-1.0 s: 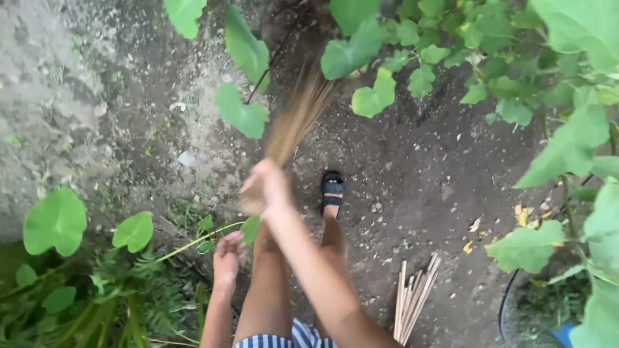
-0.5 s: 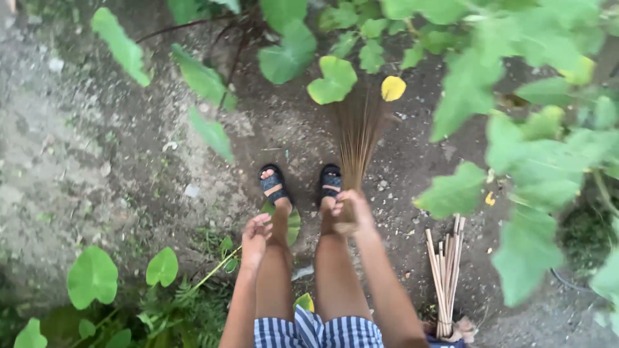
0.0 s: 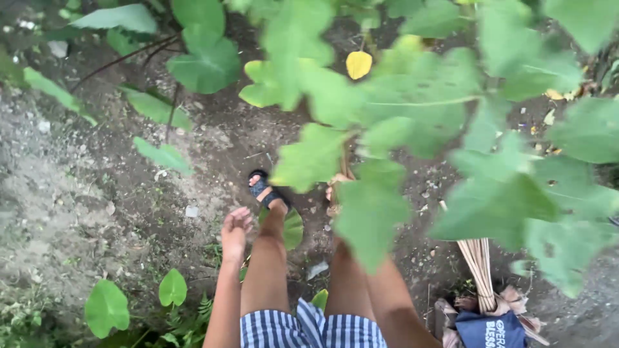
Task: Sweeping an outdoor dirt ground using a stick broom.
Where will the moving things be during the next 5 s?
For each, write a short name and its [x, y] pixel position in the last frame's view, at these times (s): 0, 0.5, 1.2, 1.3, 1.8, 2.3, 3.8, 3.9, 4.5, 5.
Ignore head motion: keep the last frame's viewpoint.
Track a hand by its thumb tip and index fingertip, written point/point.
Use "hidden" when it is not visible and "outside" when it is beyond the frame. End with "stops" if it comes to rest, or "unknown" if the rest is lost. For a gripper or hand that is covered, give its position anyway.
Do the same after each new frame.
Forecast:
brown stick broom: [345, 159] [379, 141] [434, 110] [468, 106] [472, 156] [504, 182] [481, 245] [469, 261] [424, 292] outside
left hand: [241, 214]/[245, 208] [313, 227]/[316, 215] [377, 209]/[381, 200] [380, 209]/[383, 201] [380, 215]/[383, 208] [376, 217]/[380, 211] [460, 198]/[458, 202] [459, 205]/[456, 209] [426, 237]/[425, 240] [439, 283]/[441, 289]
right hand: [334, 176]/[334, 174] [397, 151]/[394, 152] [435, 147]/[427, 140] [465, 139]/[469, 141] [452, 199]/[444, 189] [498, 215]/[498, 204] [467, 253]/[453, 245] [455, 263]/[444, 257] [417, 278]/[412, 277] outside

